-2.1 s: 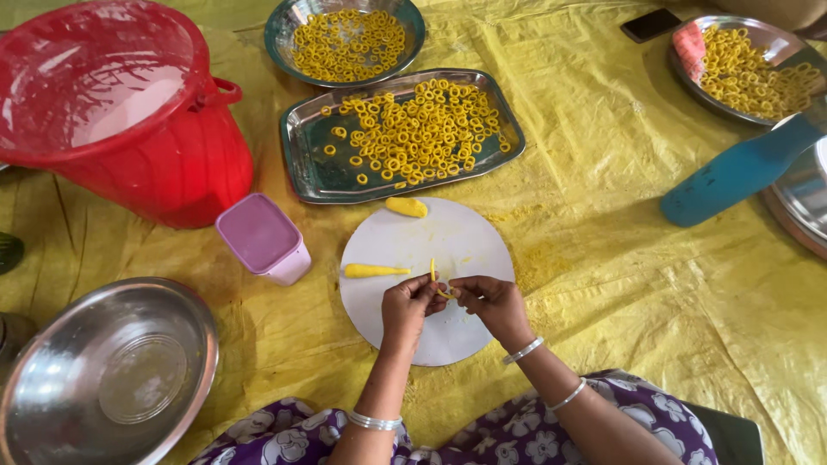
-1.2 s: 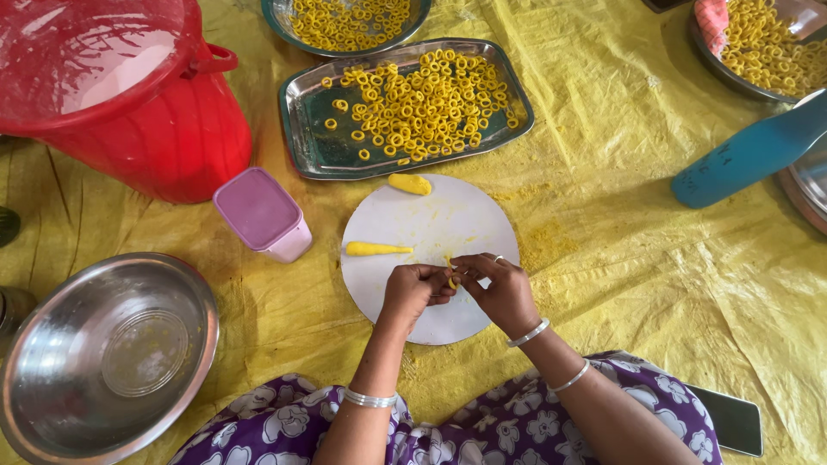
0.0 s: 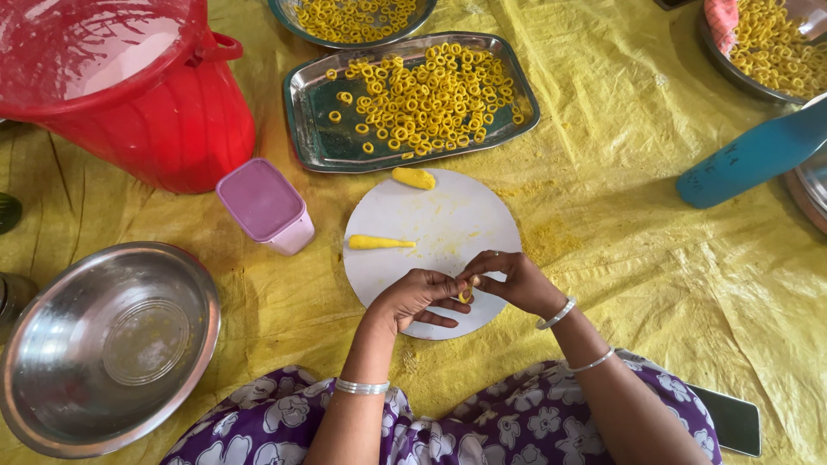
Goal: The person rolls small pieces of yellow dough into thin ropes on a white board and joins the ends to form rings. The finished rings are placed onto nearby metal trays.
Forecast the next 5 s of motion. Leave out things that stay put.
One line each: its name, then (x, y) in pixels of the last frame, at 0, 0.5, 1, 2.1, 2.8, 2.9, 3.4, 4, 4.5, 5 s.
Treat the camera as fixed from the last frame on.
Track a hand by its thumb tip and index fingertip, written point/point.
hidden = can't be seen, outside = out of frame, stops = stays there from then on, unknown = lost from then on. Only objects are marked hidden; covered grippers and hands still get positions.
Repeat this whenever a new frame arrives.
small yellow dough ring: (467, 293) (461, 316) (469, 302) (460, 291) (463, 281) (463, 277) (460, 292) hidden hidden hidden
left hand: (463, 281)/(466, 292) (467, 309)/(462, 315) (469, 298)/(470, 303) (459, 280)/(463, 290) (458, 276)/(463, 283) (456, 272)/(463, 279) (457, 283)/(445, 296) (434, 271)/(434, 274) (417, 255)/(420, 255) (391, 249)/(387, 231)
right hand: (469, 285)/(461, 280) (470, 312)/(469, 301) (477, 275)/(474, 265) (473, 284)/(464, 282) (483, 261)/(478, 245) (483, 264)/(476, 248) (465, 297)/(453, 282) (507, 230)/(511, 194) (442, 346)/(472, 282) (468, 283)/(469, 282)

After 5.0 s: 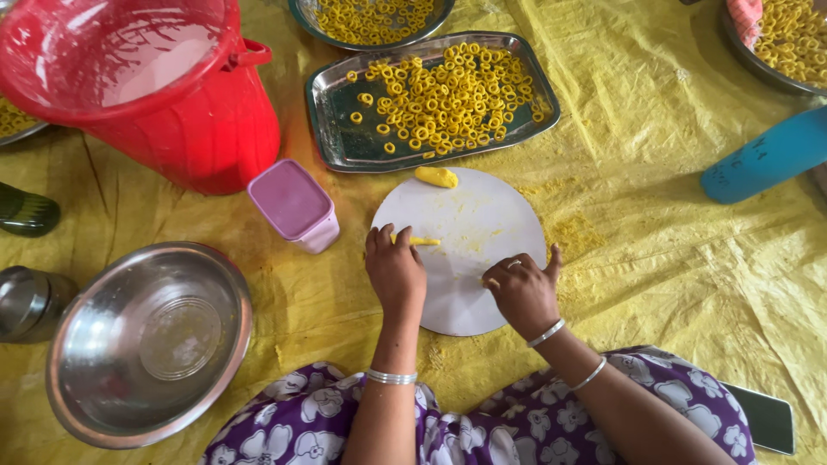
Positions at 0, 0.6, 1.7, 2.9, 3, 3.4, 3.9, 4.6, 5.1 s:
thin yellow dough rope: (486, 282) (458, 237) (493, 257) hidden hidden hidden (493, 280) (491, 267) (490, 257)
left hand: (411, 248)/(407, 230) (421, 250)/(417, 227) (424, 255)/(417, 226) (405, 247)/(394, 215) (405, 246)/(395, 214) (404, 244)/(395, 214) (405, 245)/(399, 216) stops
right hand: (487, 281)/(489, 280) (463, 234)/(461, 236) (507, 242)/(495, 242) (455, 191)/(507, 142) (442, 220)/(484, 165) (462, 197)/(507, 150) (478, 221)/(527, 176) (447, 229)/(491, 176) (437, 229)/(480, 171)

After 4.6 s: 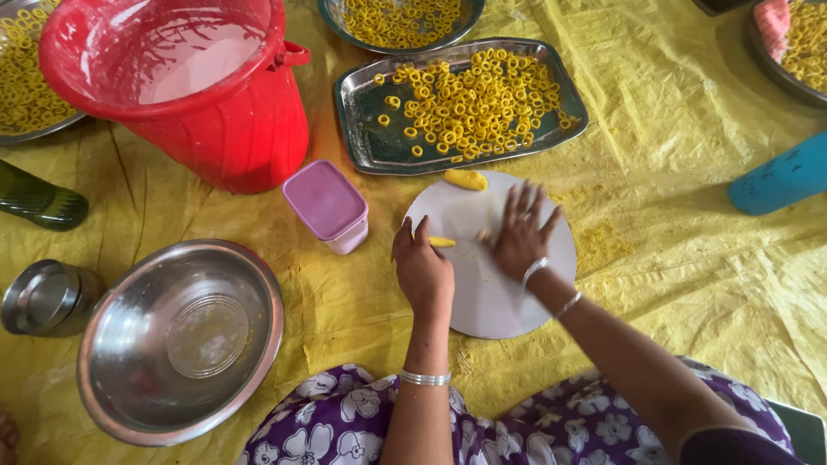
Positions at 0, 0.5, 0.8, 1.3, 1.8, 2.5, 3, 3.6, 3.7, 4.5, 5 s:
thin yellow dough rope: (513, 272) (512, 263) (512, 257) (514, 301) (516, 300) (514, 285) (513, 275) (509, 267) (509, 267) hidden hidden
right hand: (469, 234)/(514, 182) (460, 233)/(505, 177) (478, 204)/(530, 153) (449, 317)/(462, 253) (444, 320)/(459, 252) (497, 267)/(511, 213) (472, 316)/(489, 262) (531, 236)/(542, 198) (525, 237)/(543, 190) (459, 312)/(468, 253) (456, 304)/(468, 247)

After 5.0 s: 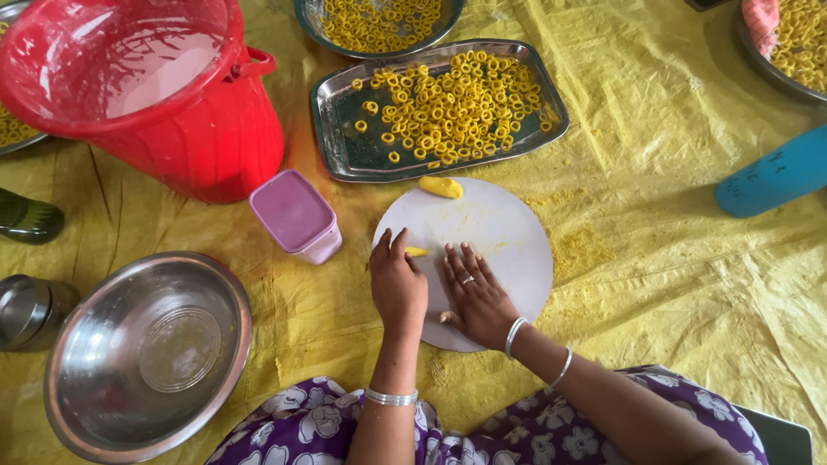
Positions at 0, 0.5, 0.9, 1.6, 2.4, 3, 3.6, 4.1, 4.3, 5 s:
thin yellow dough rope: hidden hidden (497, 249) hidden hidden (501, 245) (490, 252) (481, 259) (484, 256) (498, 246)
right hand: (440, 310)/(452, 253) (446, 297)/(463, 243) (485, 252)/(515, 206) (432, 322)/(436, 259) (469, 288)/(494, 232) (482, 278)/(508, 223) (463, 293)/(478, 237) (487, 294)/(489, 237) (438, 320)/(439, 255) (484, 263)/(497, 214)

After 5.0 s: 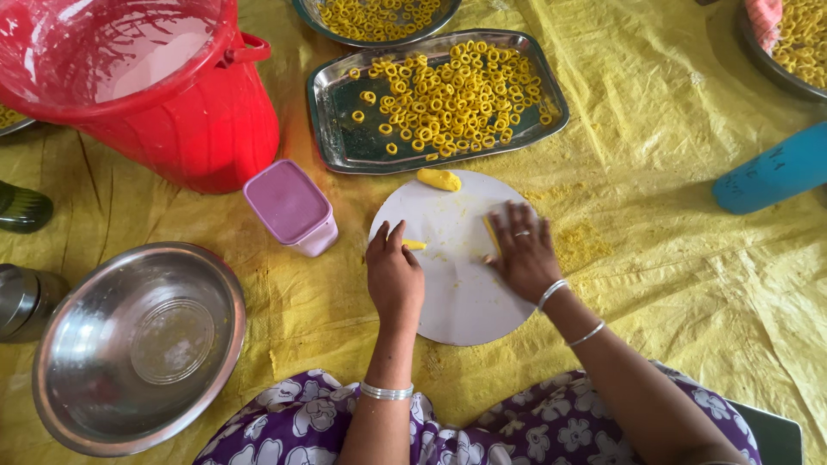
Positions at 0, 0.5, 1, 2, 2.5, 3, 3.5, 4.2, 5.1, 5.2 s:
thin yellow dough rope: (495, 240) (509, 236) (509, 238) (479, 261) (469, 263) (473, 255) (473, 247) stops
right hand: (481, 257)/(494, 208) (485, 294)/(526, 249) (513, 245)/(520, 229) (494, 262)/(485, 258) (494, 272)/(494, 268) (457, 302)/(475, 243) (452, 288)/(475, 232) (461, 288)/(487, 234) (472, 281)/(493, 231) (472, 292)/(494, 243)

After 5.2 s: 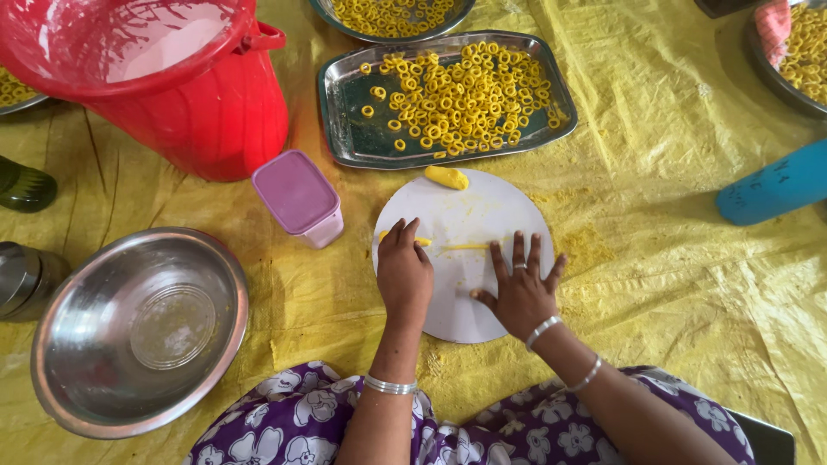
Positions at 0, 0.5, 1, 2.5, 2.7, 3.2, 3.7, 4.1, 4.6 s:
thin yellow dough rope: (476, 245) (477, 248) (476, 246) (476, 244) (473, 265) stops
right hand: (472, 292)/(496, 244) (478, 292)/(502, 243) (469, 283)/(490, 234) (439, 299)/(461, 242) (439, 321)/(466, 261) (447, 322)/(479, 262) (441, 310)/(469, 249) (464, 294)/(494, 238) (466, 305)/(488, 255)

